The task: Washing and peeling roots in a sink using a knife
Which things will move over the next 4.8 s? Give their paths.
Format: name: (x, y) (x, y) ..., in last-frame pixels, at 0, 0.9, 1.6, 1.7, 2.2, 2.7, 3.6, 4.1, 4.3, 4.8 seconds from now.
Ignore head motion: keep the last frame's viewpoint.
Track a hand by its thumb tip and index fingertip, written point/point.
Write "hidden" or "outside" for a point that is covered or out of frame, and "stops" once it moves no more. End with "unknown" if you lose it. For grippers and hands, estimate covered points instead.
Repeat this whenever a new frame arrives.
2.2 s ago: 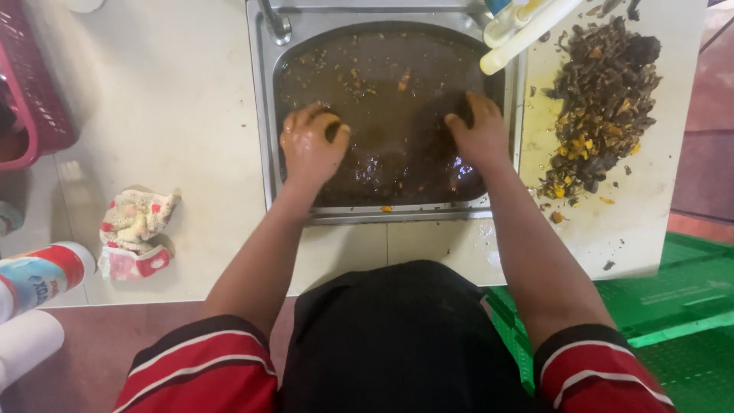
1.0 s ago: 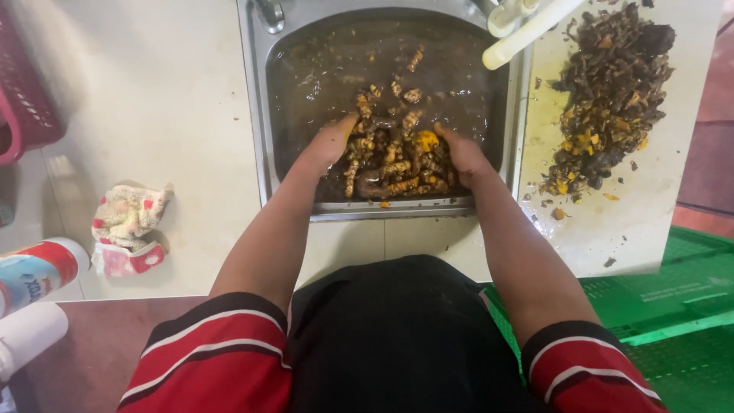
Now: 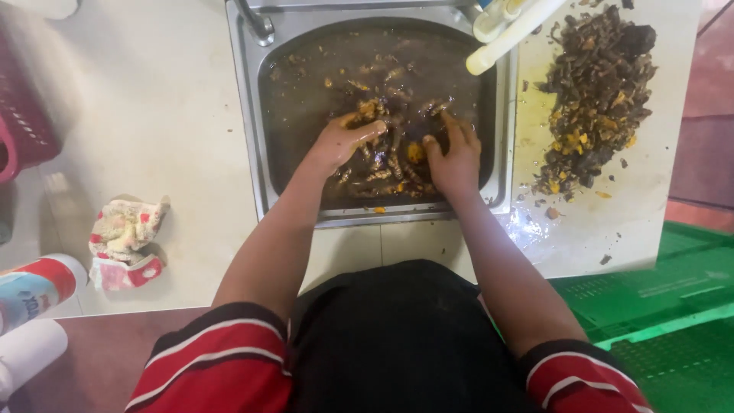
bunch of turmeric roots: (384, 151) (387, 140) (399, 142) (401, 141) (409, 147) (400, 149) (386, 151) (377, 157) (361, 164) (371, 161)
thin pale root strand: hidden hidden hidden hidden hidden hidden (353, 178) (366, 168) (371, 164) (385, 153)
left hand: (388, 126)/(372, 123) (386, 107)/(385, 123) (387, 116)/(393, 132) (389, 115)/(395, 131) (394, 110)/(405, 129) (348, 159)/(326, 150) (344, 123)/(346, 138) (354, 125)/(361, 137) (363, 121)/(383, 142) (365, 121)/(361, 133)
right hand: (427, 140)/(444, 117) (397, 164)/(403, 154) (420, 143)/(409, 138) (417, 141)/(404, 142) (428, 122)/(406, 153) (432, 142)/(457, 131) (417, 119)/(425, 140) (409, 156)/(426, 131) (365, 182)/(369, 158) (392, 159)/(395, 150)

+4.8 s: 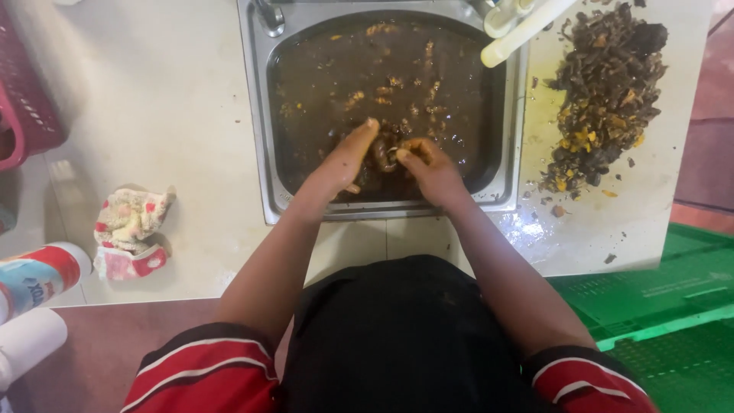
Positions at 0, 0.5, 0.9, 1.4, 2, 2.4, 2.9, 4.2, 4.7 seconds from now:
bunch of turmeric roots: (378, 158) (400, 172) (401, 175) (406, 176) (402, 161) (409, 168) (392, 160) hidden hidden
thin pale root strand: (393, 150) hidden hidden hidden hidden hidden (595, 83) stops
left hand: (375, 117)/(369, 130) (398, 137)/(398, 151) (399, 136)/(402, 142) (409, 146)/(407, 150) (400, 137)/(404, 134) (405, 145)/(406, 144) (388, 128)/(392, 132) (380, 126)/(358, 113) (343, 92)/(336, 102)
right hand: (399, 156)/(402, 147) (409, 142)/(398, 149) (408, 143)/(408, 164) (413, 147)/(413, 157) (407, 153)/(406, 151) (420, 152)/(418, 148) (520, 124)/(531, 114) (466, 160)/(470, 149) (479, 187)/(488, 171)

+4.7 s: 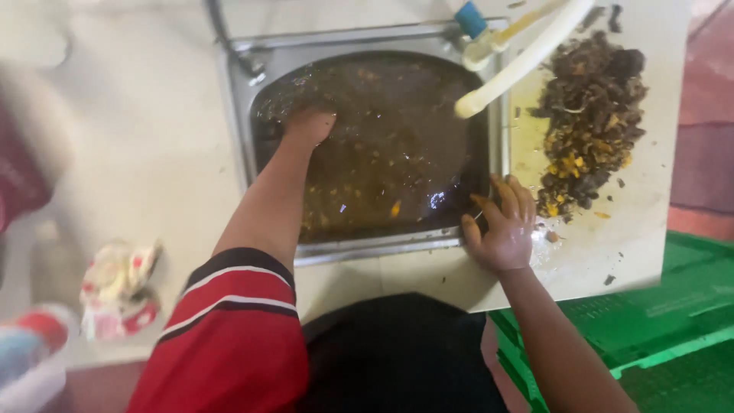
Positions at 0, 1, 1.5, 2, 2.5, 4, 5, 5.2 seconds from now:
left hand: (325, 124)/(319, 134) (402, 116)/(387, 122) (391, 192)/(381, 179) (373, 212)/(368, 212) (379, 200)/(395, 184) (433, 208)/(445, 194) (390, 163)/(401, 171) (392, 170)/(409, 182)

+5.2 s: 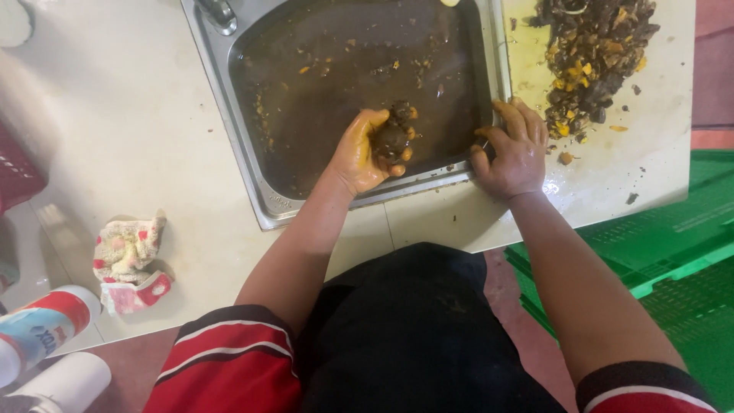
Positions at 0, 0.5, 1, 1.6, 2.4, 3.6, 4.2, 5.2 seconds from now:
dark round root clump: (391, 137) (389, 134) (377, 133) (330, 163) (328, 164) (328, 161) (328, 162) (383, 136)
black-handled knife: hidden hidden hidden hidden hidden (420, 99) (463, 111) (437, 155)
left hand: (386, 108)/(406, 120) (381, 104)/(422, 122) (370, 105)/(392, 120) (348, 171)/(321, 149) (344, 167)/(318, 150) (344, 168)/(317, 150) (343, 167)/(323, 148) (368, 118)/(373, 127)
right hand: (475, 146)/(481, 136) (475, 146)/(480, 135) (474, 146)/(480, 134) (406, 135)/(438, 110) (404, 130)/(413, 113) (407, 113)/(415, 98) (455, 108)/(459, 105) (467, 198)/(444, 163)

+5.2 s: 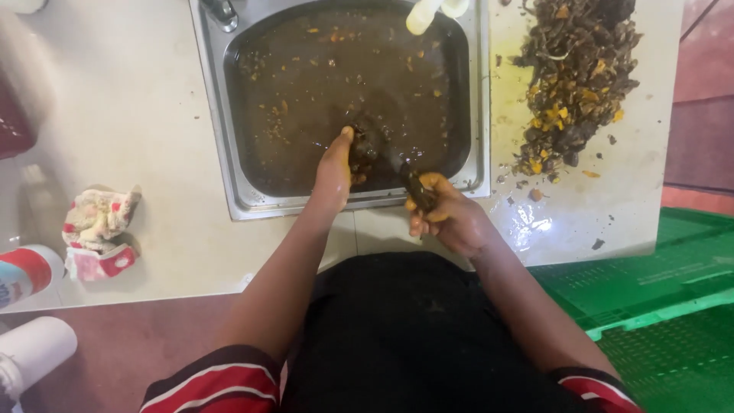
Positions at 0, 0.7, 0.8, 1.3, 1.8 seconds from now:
dark round root clump: (362, 149) (370, 157) (369, 158) (373, 168) (374, 165)
black-handled knife: (406, 174) (436, 157) (428, 162) (397, 174) (375, 186)
left hand: (348, 130)/(355, 140) (363, 137)/(366, 136) (361, 134)/(361, 130) (356, 142)/(356, 137) (362, 147)/(372, 140)
right hand: (429, 220)/(412, 183) (418, 171)/(416, 149) (417, 180)/(413, 155) (405, 185)/(399, 161) (383, 203)/(382, 168)

